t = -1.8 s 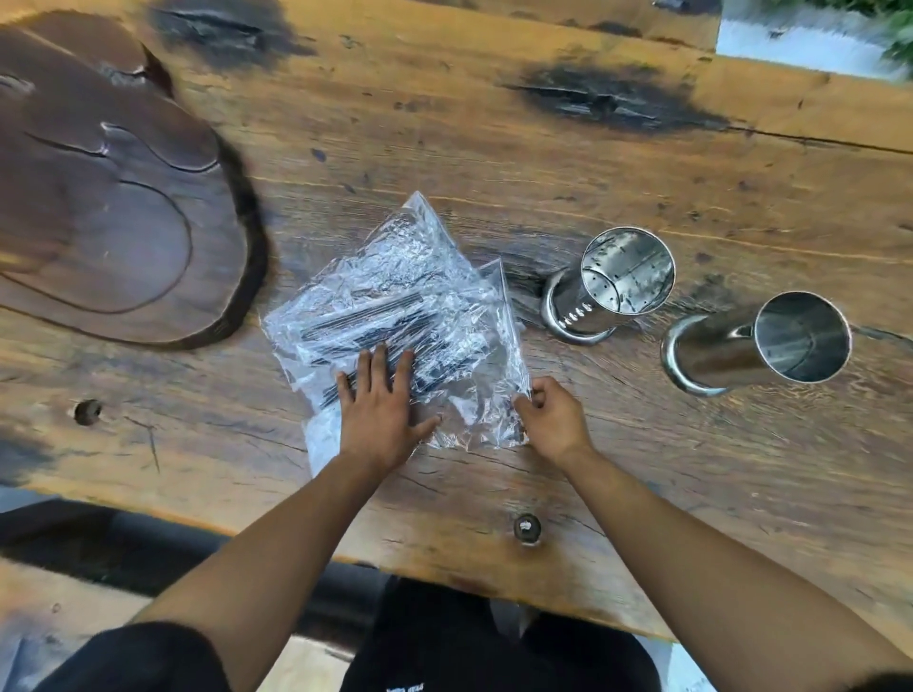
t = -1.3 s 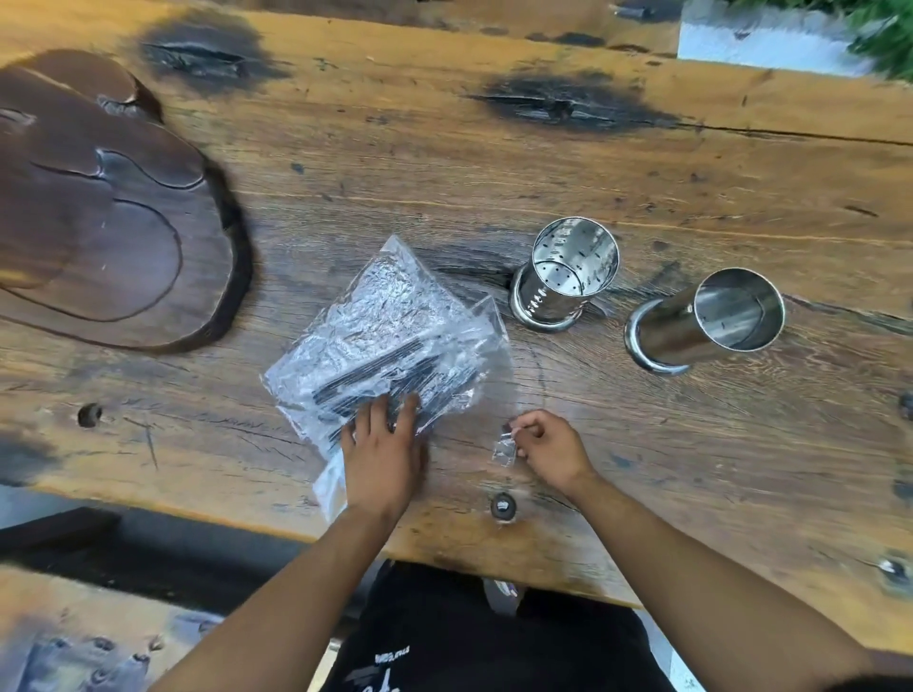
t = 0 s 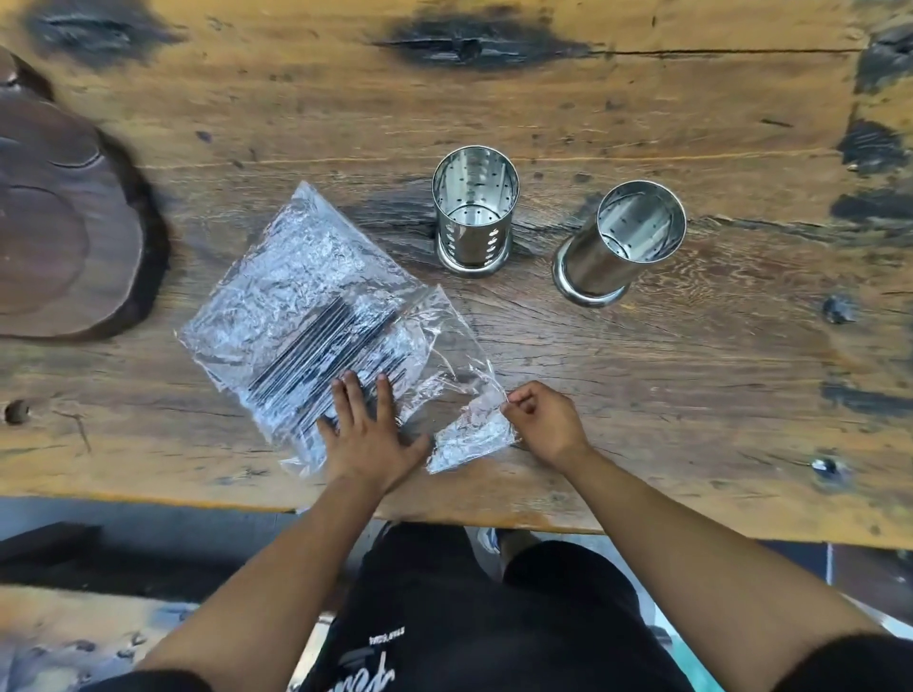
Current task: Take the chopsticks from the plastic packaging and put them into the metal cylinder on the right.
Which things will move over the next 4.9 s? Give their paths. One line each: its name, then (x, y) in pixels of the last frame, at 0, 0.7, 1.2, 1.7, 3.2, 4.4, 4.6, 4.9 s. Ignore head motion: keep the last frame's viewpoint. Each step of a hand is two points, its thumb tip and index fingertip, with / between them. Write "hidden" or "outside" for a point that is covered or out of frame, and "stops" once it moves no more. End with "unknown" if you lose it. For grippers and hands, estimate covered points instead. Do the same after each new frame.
clear plastic bag: (417, 392) (406, 399) (404, 395) (403, 396) (402, 394) (405, 407) stops
left hand: (432, 428)/(376, 373) (433, 425)/(406, 358) (437, 419)/(407, 358) (438, 420)/(406, 357) (438, 419)/(407, 359) (361, 384)/(366, 345) (367, 383)/(350, 349) (374, 386)/(352, 348)
right hand: (506, 405)/(511, 403) (541, 399)/(556, 363) (477, 361)/(481, 355) (464, 360)/(469, 361) (509, 390)/(530, 401) (499, 342)/(480, 337) (485, 335)/(479, 324) (460, 344)/(451, 324)

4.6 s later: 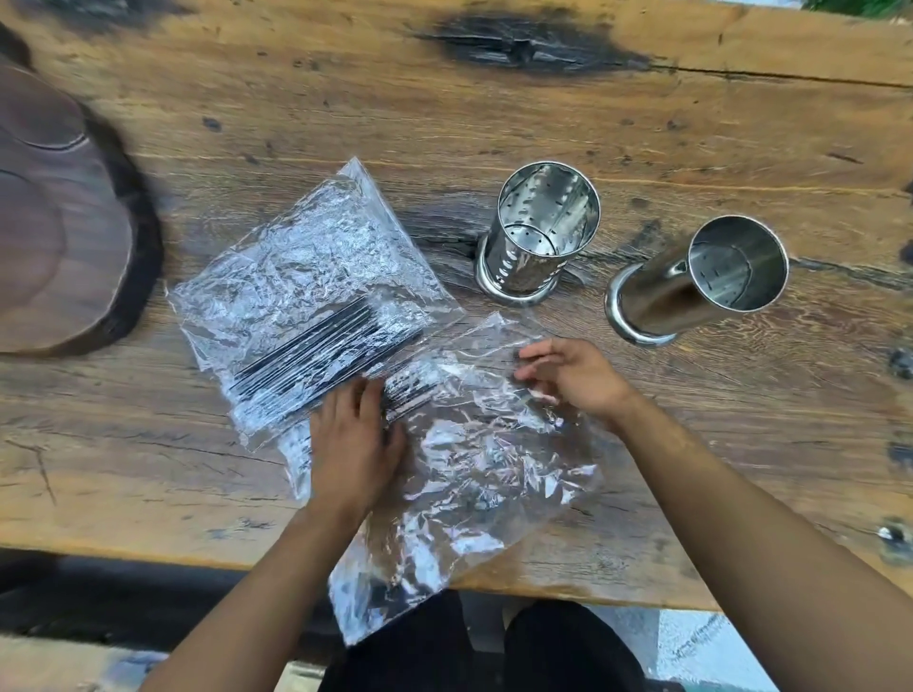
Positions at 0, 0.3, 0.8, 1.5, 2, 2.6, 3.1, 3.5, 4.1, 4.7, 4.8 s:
clear plastic bag: (442, 459) (441, 460) (432, 472) (430, 478) (421, 488) (425, 489) (428, 489) (430, 483) (437, 480) (442, 475) (446, 472)
bundle of dark wrapped chopsticks: (368, 407) (373, 411) (378, 411) (389, 411) (395, 418) (402, 425) (403, 423) (404, 423) (412, 420) (423, 415) (425, 411)
left hand: (393, 424)/(376, 382) (399, 426)/(375, 379) (396, 427)/(383, 391) (401, 433)/(386, 394) (400, 430)/(389, 399) (410, 441)/(398, 405) (410, 438)/(397, 404) (413, 439)/(399, 404) (428, 436)/(404, 382) (424, 431)/(402, 407) (424, 428)/(402, 411)
right hand: (532, 374)/(523, 360) (505, 385)/(494, 359) (453, 385)/(453, 373) (438, 422)/(433, 379) (443, 422)/(446, 374) (458, 416)/(455, 394) (468, 415)/(460, 390) (456, 418)/(460, 393) (467, 427)/(463, 393) (469, 422)/(465, 388) (466, 418)/(469, 387)

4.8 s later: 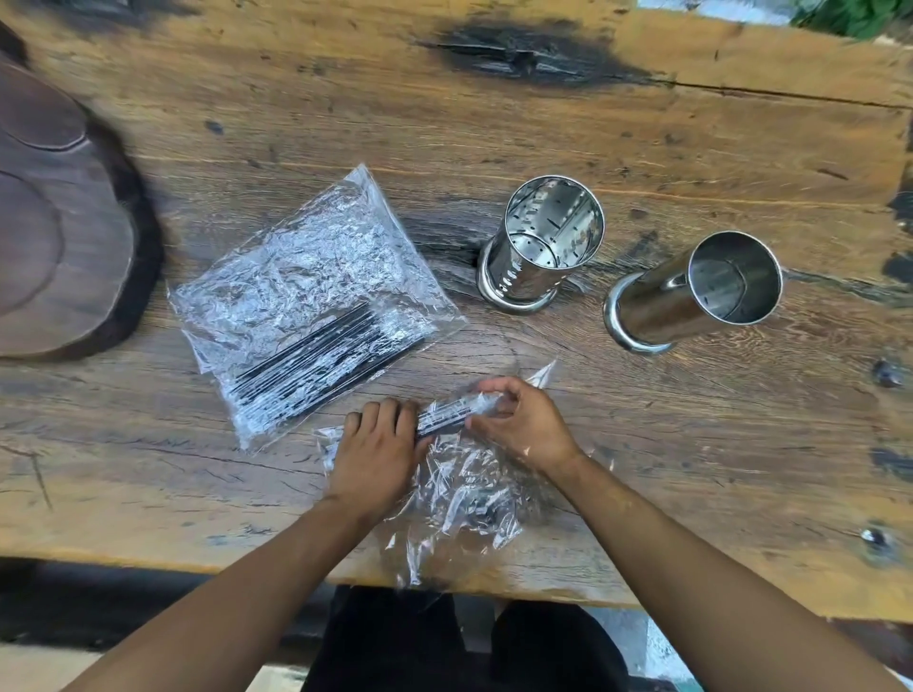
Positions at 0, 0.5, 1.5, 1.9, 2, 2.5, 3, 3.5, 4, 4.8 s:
clear plastic bag: (449, 478) (437, 489) (443, 486) (440, 486) (439, 487) (435, 480) (430, 478) (438, 458) (429, 437) (437, 431)
bundle of dark wrapped chopsticks: (428, 418) (431, 425) (475, 428) (471, 428) (470, 430) (503, 419) (565, 430) (599, 417) (650, 389) (861, 189)
left hand: (427, 435)/(405, 417) (427, 443)/(406, 424) (406, 431)/(402, 416) (411, 434)/(402, 417) (415, 435)/(401, 420) (420, 456)/(382, 411) (405, 459)/(363, 407) (421, 474)/(388, 411) (490, 475)/(470, 403) (494, 472)/(477, 401)
right hand: (470, 425)/(473, 395) (471, 421)/(475, 406) (508, 457)/(508, 423) (524, 443)/(508, 419) (529, 442)/(508, 426) (513, 432)/(510, 407) (575, 453)/(571, 434) (597, 461)/(600, 461) (626, 432)/(628, 433) (794, 202)/(788, 211)

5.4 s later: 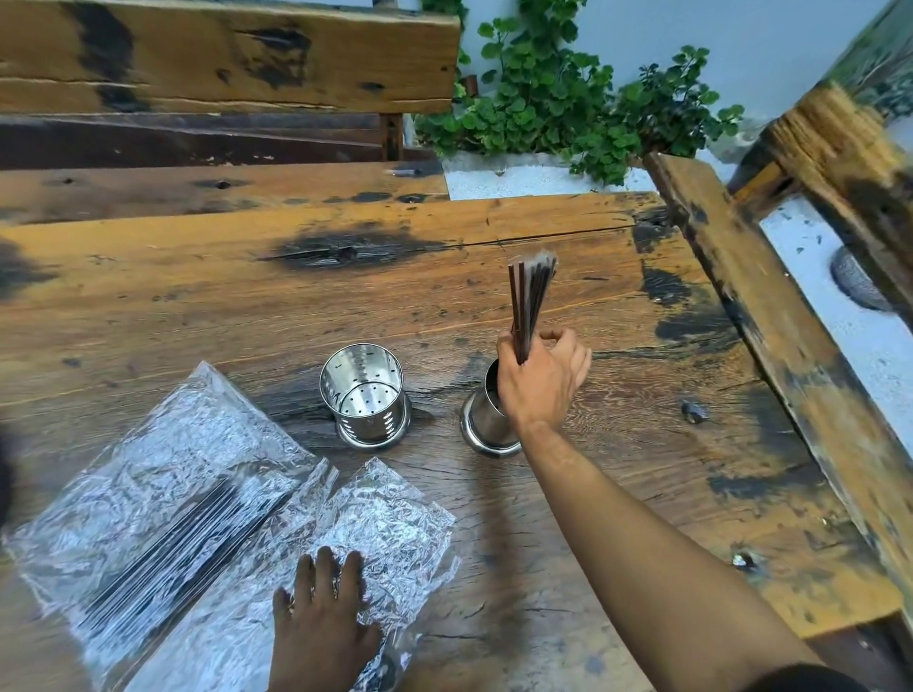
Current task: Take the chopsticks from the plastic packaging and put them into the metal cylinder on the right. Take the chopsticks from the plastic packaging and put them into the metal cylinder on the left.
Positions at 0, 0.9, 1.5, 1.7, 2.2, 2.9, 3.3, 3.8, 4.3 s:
clear plastic bag: (314, 585) (316, 584) (311, 587) (312, 591) (355, 602) (369, 600) (183, 513) (209, 362) (156, 392)
clear plastic bag: (157, 514) (157, 514) (157, 514) (157, 514) (157, 514) (164, 493) (78, 598) (195, 614) (199, 635)
bundle of dark wrapped chopsticks: (526, 321) (521, 372) (510, 382) stops
bundle of dark wrapped chopsticks: (174, 564) (174, 564) (174, 564) (174, 564) (174, 564) (186, 535) (162, 599) (237, 669) outside
left hand: outside/(351, 610) (385, 616)/(353, 540) (381, 617)/(352, 544) (380, 614)/(351, 544) (381, 582)/(359, 535) (211, 546)/(175, 520) (186, 624)/(150, 612) outside/(215, 661) outside/(222, 676)
right hand: (504, 338)/(511, 355) (501, 375)/(538, 349) (521, 358)/(530, 345) (517, 364)/(540, 326) (495, 472)/(495, 440) (383, 594)/(362, 553) (220, 493)/(202, 452) (229, 357)/(230, 331) (216, 431)/(227, 401)

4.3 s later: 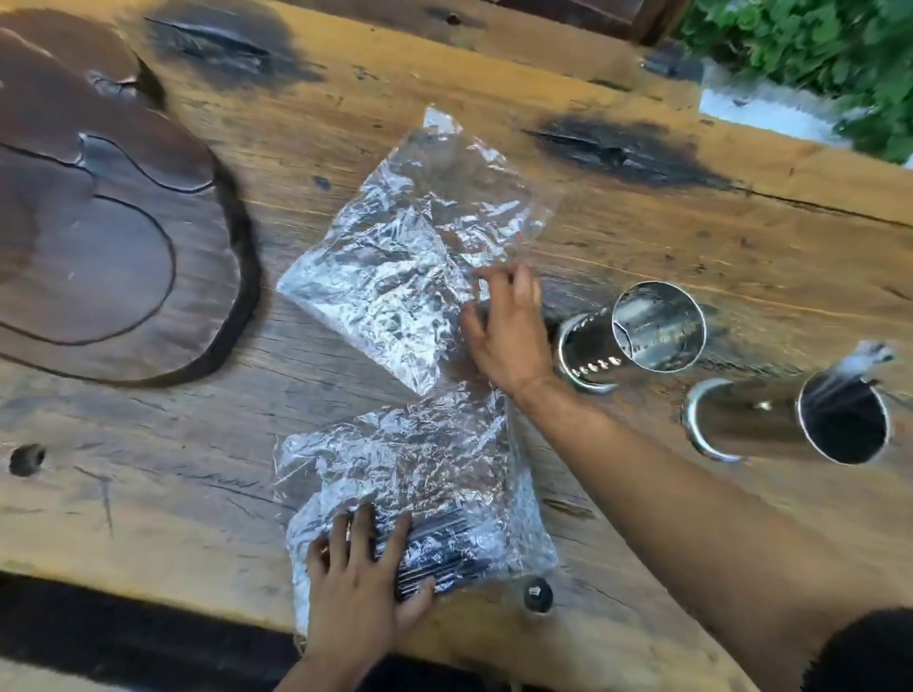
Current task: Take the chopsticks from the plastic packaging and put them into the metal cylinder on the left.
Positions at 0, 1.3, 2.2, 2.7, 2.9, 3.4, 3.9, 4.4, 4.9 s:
clear plastic bag: (414, 499) (536, 539) (530, 530) (530, 529) (526, 525) (521, 533) (514, 549) (516, 539) (527, 533)
bundle of dark wrapped chopsticks: (417, 554) (509, 582) (510, 580) (510, 580) (510, 575) (514, 570) stops
left hand: (432, 594)/(404, 531) (516, 619)/(481, 553) (500, 633)/(476, 544) (500, 624)/(475, 545) (500, 616)/(479, 542) (494, 616)/(481, 544) (504, 603)/(488, 543) (517, 599)/(497, 534) (523, 598)/(494, 517)
right hand: (473, 316)/(485, 287) (654, 532)/(661, 549) (641, 540)/(629, 523) (621, 550)/(610, 548) (604, 553)/(597, 551) (591, 597)/(554, 522) (557, 591)/(552, 529) (558, 583)/(552, 528) (571, 577)/(572, 557)

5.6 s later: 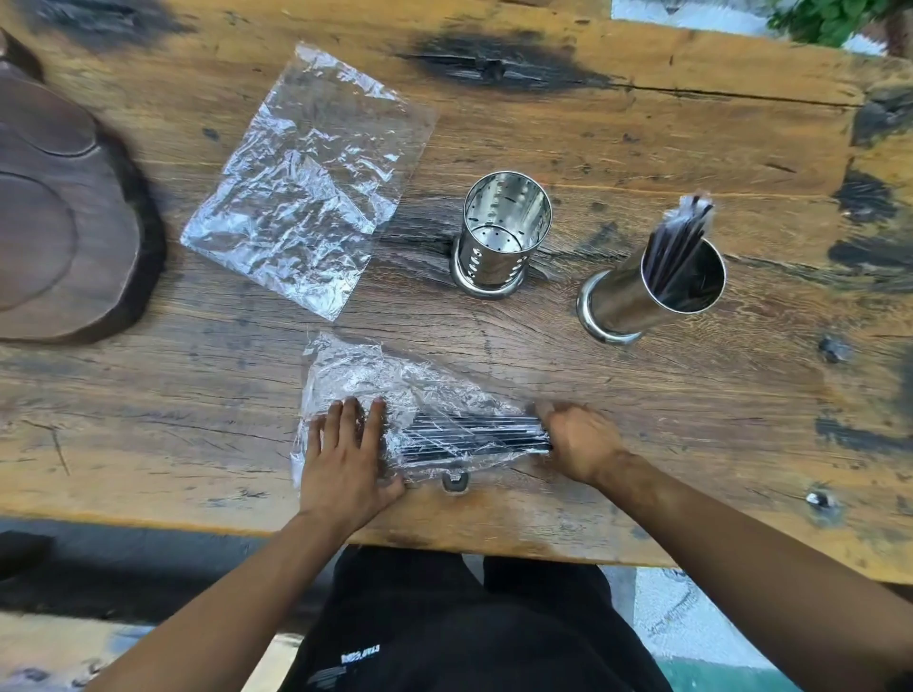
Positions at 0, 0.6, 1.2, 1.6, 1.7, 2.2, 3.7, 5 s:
clear plastic bag: (407, 414) (418, 413) (421, 414) (421, 417) (421, 418) (423, 418) (381, 415) (343, 417)
bundle of dark wrapped chopsticks: (478, 437) (486, 436) (486, 445) (493, 439) (493, 440) (500, 444) (575, 253) (527, 183)
left hand: (404, 480)/(370, 406) (453, 484)/(439, 390) (461, 477)/(448, 392) (456, 475)/(448, 392) (455, 474)/(447, 392) (452, 468)/(446, 392) (443, 437)/(382, 372) (411, 435)/(336, 375)
right hand: (532, 452)/(532, 414) (514, 471)/(511, 398) (518, 453)/(498, 415) (527, 443)/(503, 417) (527, 443)/(503, 419) (517, 454)/(499, 421) (529, 276)/(532, 272) (495, 190)/(500, 193)

